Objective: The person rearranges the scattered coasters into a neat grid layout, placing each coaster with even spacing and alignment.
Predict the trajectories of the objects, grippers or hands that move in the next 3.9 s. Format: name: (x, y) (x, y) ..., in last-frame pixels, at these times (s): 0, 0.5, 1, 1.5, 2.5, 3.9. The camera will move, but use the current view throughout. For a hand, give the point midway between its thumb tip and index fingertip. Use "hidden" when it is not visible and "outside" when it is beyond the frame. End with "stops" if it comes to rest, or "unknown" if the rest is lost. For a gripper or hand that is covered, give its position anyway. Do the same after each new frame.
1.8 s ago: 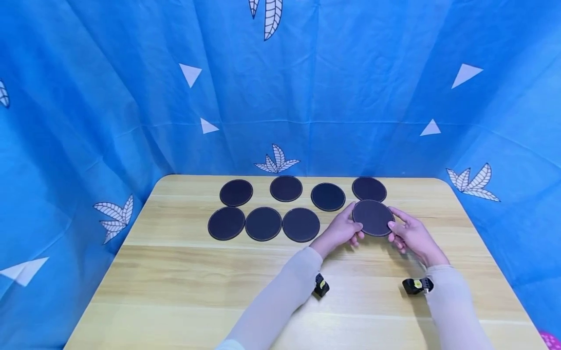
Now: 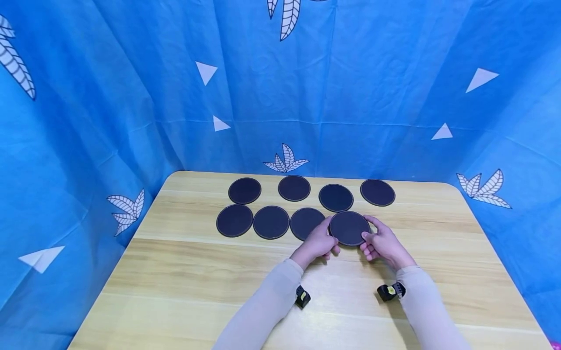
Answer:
left hand: (331, 228) (330, 228) (331, 228) (331, 228) (321, 193) (323, 187)
right hand: (360, 225) (357, 226) (357, 226) (357, 226) (354, 197) (349, 187)

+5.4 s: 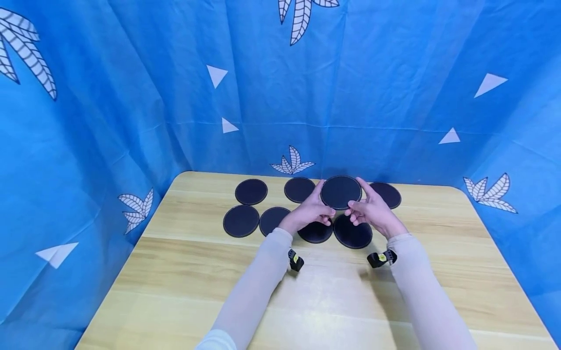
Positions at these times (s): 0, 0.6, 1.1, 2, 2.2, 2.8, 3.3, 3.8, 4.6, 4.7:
round black coaster: (341, 193) (340, 195) (337, 199) (333, 205) (329, 207) (314, 217) (304, 225) (290, 233) (273, 240) (270, 242)
left hand: (326, 194) (320, 198) (320, 199) (313, 199) (309, 201) (295, 210) (285, 219) (271, 227) (255, 235) (251, 236)
right hand: (350, 190) (350, 194) (349, 197) (344, 202) (340, 205) (328, 214) (317, 221) (303, 227) (285, 233) (281, 235)

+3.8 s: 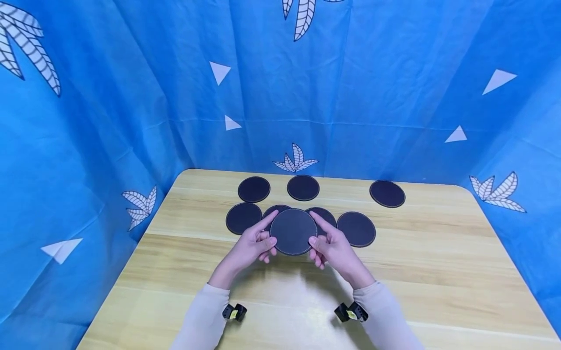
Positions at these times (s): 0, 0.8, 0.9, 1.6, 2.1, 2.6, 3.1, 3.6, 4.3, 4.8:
round black coaster: (293, 231) (276, 239) (273, 241) (258, 250) (247, 259) (240, 258) stops
left hand: (274, 225) (257, 233) (254, 234) (240, 245) (230, 252) (219, 252) (217, 252) (217, 251) (217, 248) (223, 224)
right hand: (306, 226) (288, 231) (284, 233) (266, 243) (256, 255) (251, 256) (249, 257) (247, 255) (248, 254) (259, 228)

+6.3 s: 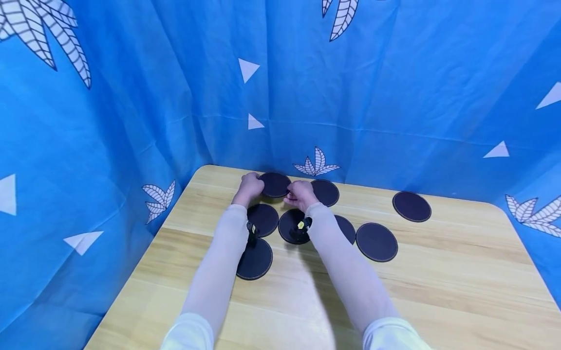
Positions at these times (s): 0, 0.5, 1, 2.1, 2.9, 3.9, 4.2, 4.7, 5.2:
round black coaster: (274, 185) (281, 182) (286, 182) (294, 199) (294, 215) (296, 237) (297, 246) (296, 257) (294, 268)
left hand: (258, 180) (263, 177) (269, 178) (277, 196) (276, 210) (279, 233) (279, 242) (279, 254) (278, 264)
right hand: (285, 185) (292, 179) (295, 178) (304, 193) (304, 209) (307, 232) (307, 242) (306, 253) (304, 262)

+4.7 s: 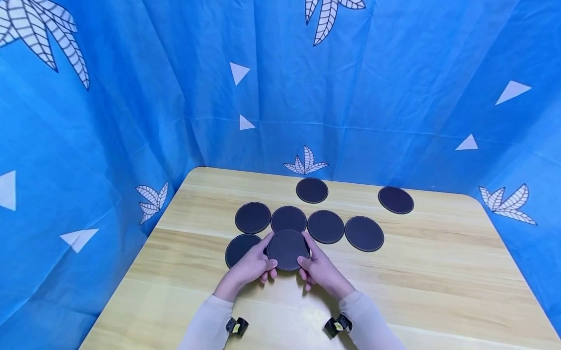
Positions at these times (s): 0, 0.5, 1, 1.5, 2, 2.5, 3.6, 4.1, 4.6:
round black coaster: (288, 250) (286, 260) stops
left hand: (271, 248) (270, 257) (271, 259) (270, 258) (270, 256) (270, 255) (280, 218) (297, 185) (298, 185)
right hand: (297, 246) (296, 254) (295, 257) (294, 258) (293, 257) (293, 256) (305, 230) (323, 194) (329, 190)

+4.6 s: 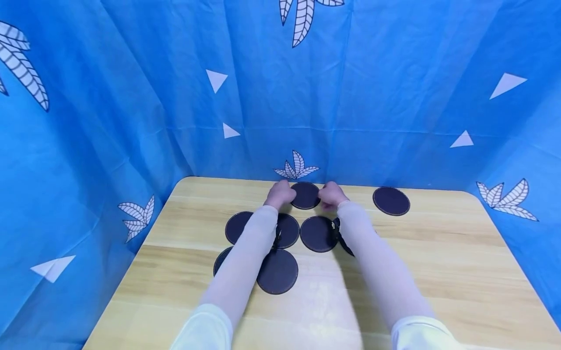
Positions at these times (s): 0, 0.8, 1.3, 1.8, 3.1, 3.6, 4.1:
left hand: (288, 191) (286, 191) (289, 190) (288, 178) (290, 187) (289, 192) (293, 199)
right hand: (320, 195) (315, 192) (314, 185) (313, 183) (312, 188) (311, 193) (314, 200)

